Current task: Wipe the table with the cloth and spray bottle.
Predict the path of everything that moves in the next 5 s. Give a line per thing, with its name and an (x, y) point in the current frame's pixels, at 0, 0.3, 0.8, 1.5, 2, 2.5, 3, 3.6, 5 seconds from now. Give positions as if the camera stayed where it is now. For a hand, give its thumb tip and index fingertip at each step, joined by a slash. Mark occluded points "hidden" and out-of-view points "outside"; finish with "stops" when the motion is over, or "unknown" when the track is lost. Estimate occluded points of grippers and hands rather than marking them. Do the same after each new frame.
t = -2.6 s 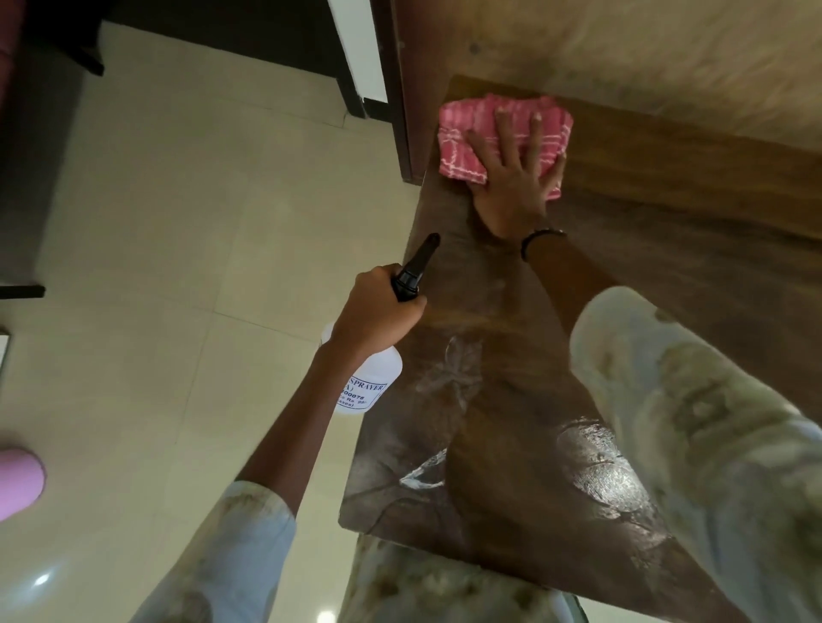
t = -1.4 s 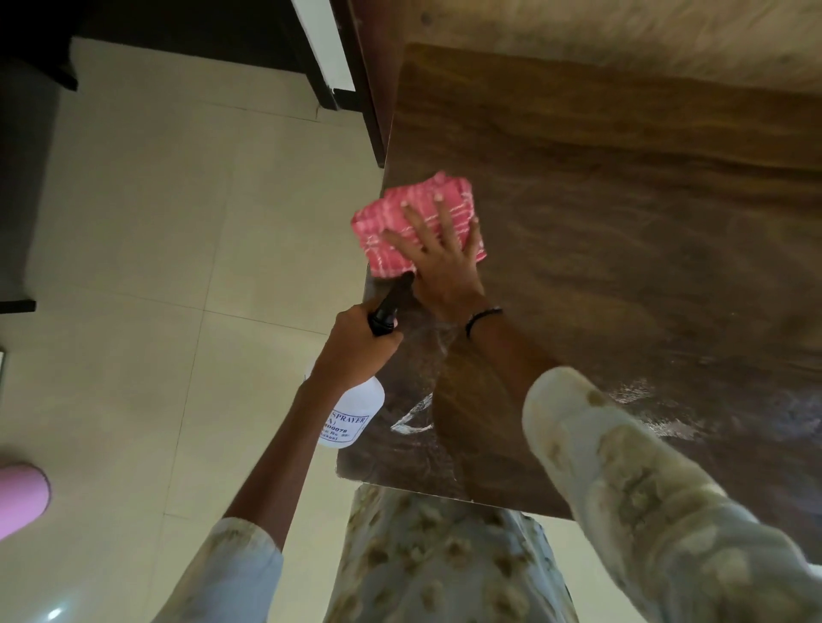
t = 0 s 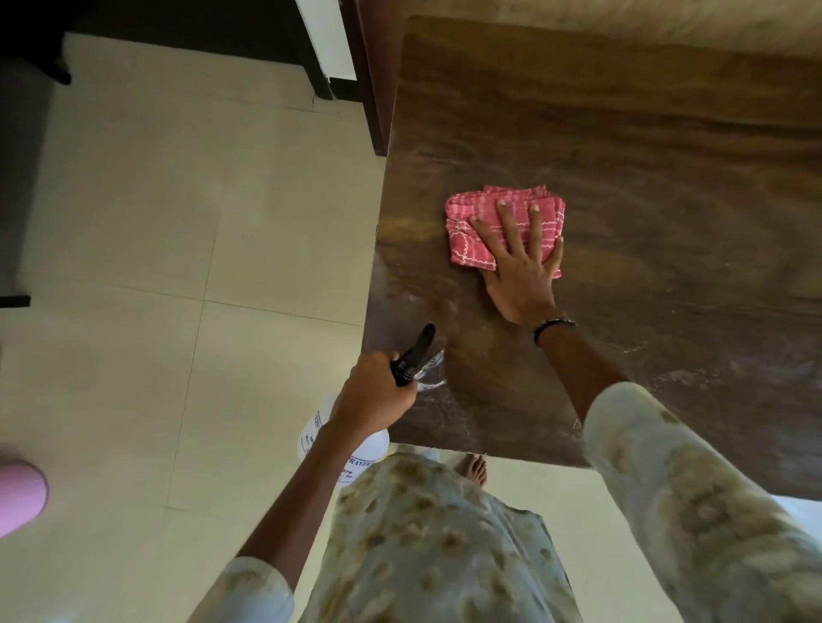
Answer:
red checked cloth: (505, 230) (501, 233) (447, 323) (456, 330) (525, 352) (521, 367) (439, 356) (499, 370) (803, 270)
white spray bottle with black nozzle: (349, 434) (345, 452) (341, 461) (354, 525) (385, 609) (353, 571) (343, 552) (307, 544) (591, 431)
left hand: (407, 379)/(405, 382) (388, 383)/(387, 392) (380, 393)/(378, 390) (405, 453)/(405, 446) (427, 521)/(420, 515) (381, 489)/(380, 485) (374, 475)/(374, 469) (345, 456)/(349, 447) (602, 351)/(603, 343)
right hand: (478, 261)/(478, 214) (471, 263)/(471, 216) (452, 361)/(419, 326) (460, 363)/(432, 328) (500, 373)/(496, 331) (493, 384)/(492, 343) (420, 379)/(408, 338) (480, 398)/(475, 353) (732, 290)/(756, 246)

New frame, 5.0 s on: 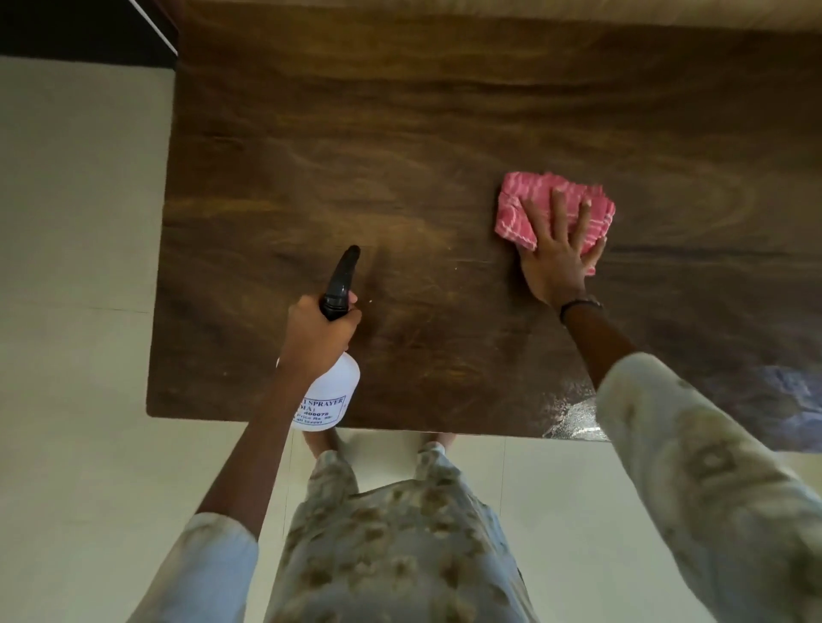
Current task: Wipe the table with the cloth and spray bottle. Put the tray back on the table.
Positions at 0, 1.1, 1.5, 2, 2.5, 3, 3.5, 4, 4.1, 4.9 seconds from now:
red checked cloth: (555, 216) (506, 343) (284, 301) (362, 344) (280, 378) (270, 353) (258, 353) stops
white spray bottle with black nozzle: (322, 382) (241, 417) (147, 430) (140, 397) (153, 354) (153, 354) (149, 355) (149, 355) (149, 355) hidden
left hand: (354, 307)/(357, 299) (262, 344)/(266, 333) (153, 357)/(155, 345) (132, 348)/(124, 321) (143, 332)/(117, 297) (146, 352)/(119, 305) (146, 422)/(141, 401) (587, 536)/(568, 455) outside outside
right hand: (517, 244)/(530, 199) (455, 360)/(485, 323) (251, 340)/(237, 290) (353, 388)/(324, 346) (269, 421)/(233, 402) (279, 406)/(243, 391) (273, 402)/(252, 374) outside outside outside

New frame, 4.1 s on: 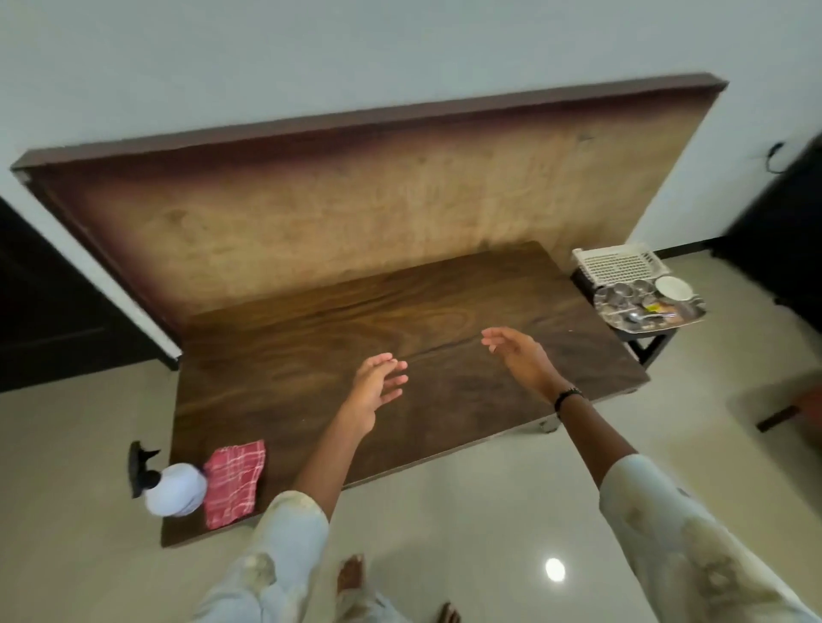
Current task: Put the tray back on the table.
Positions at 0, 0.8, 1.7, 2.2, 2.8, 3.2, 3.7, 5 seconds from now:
patterned tray with cups, bowl and spoon: (649, 306) (649, 306) (649, 306) (649, 303) (655, 297) (644, 281) (577, 277) (412, 349)
left hand: (395, 363)/(394, 356) (621, 264)/(621, 266) (626, 289)/(632, 285) (606, 308)/(597, 313) (612, 304)/(603, 306) (597, 286)/(580, 288) (522, 282)/(508, 288) (355, 354)/(350, 365)
right hand: (493, 347)/(483, 338) (713, 249)/(709, 243) (717, 272)/(713, 276) (699, 297)/(693, 296) (708, 291)/(700, 290) (697, 274)/(692, 273) (637, 268)/(632, 266) (470, 337)/(471, 334)

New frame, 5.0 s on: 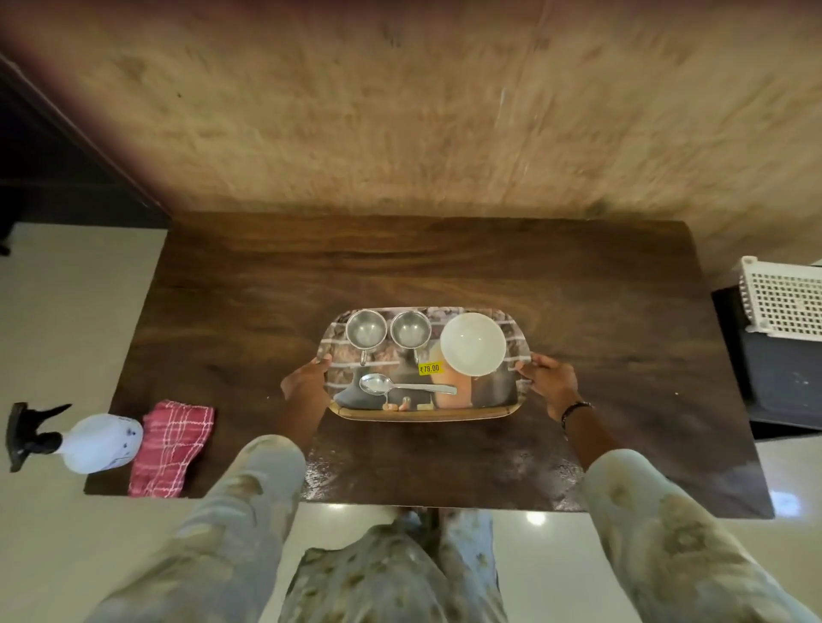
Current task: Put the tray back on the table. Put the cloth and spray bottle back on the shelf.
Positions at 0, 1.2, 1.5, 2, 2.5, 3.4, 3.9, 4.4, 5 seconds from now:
red checked cloth: (169, 447) (169, 447) (169, 447) (169, 447) (169, 447) (169, 447) (171, 444) (164, 437) (457, 444)
white spray bottle with black nozzle: (92, 443) (92, 443) (92, 443) (92, 443) (92, 443) (92, 443) (103, 441) (116, 441) (371, 427)
patterned tray with cups, bowl and spoon: (424, 364) (421, 345) (419, 341) (419, 339) (429, 337) stops
left hand: (335, 355)/(329, 363) (332, 328)/(334, 330) (343, 330)/(336, 334) (330, 335)/(319, 337) (285, 368)/(280, 364) (42, 507)/(14, 475) (81, 439)/(76, 404) (92, 433)/(91, 398) (387, 426)/(371, 357)
right hand: (517, 369)/(520, 361) (498, 348)/(504, 344) (497, 344)/(507, 338) (507, 343)/(510, 338) (471, 355)/(468, 341) (159, 467)/(175, 458) (165, 451)/(185, 444) (156, 427)/(173, 418) (454, 450)/(468, 419)

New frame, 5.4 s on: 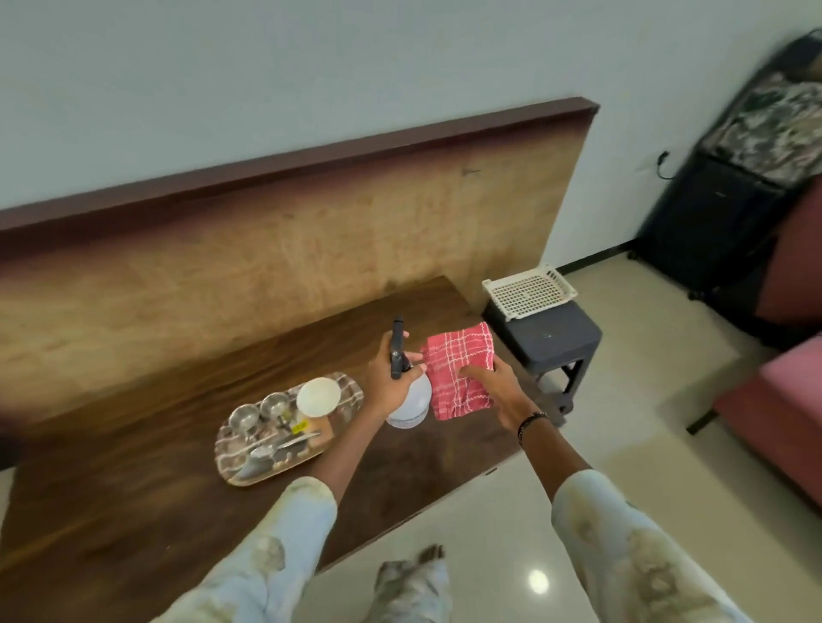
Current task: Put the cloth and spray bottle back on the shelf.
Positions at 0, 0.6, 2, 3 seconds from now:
red checked cloth: (460, 370) (564, 290) (542, 284) (547, 292)
white spray bottle with black nozzle: (407, 393) (522, 304) (518, 284) (516, 297)
white perforated plastic basket: (529, 293) (529, 293) (529, 293) (526, 310)
left hand: (426, 367)/(409, 340) (550, 273)/(526, 257) (528, 274)/(508, 266) (512, 316)/(501, 306)
right hand: (460, 371)/(464, 356) (565, 288)/(566, 281) (544, 283)/(542, 277) (574, 290)/(570, 291)

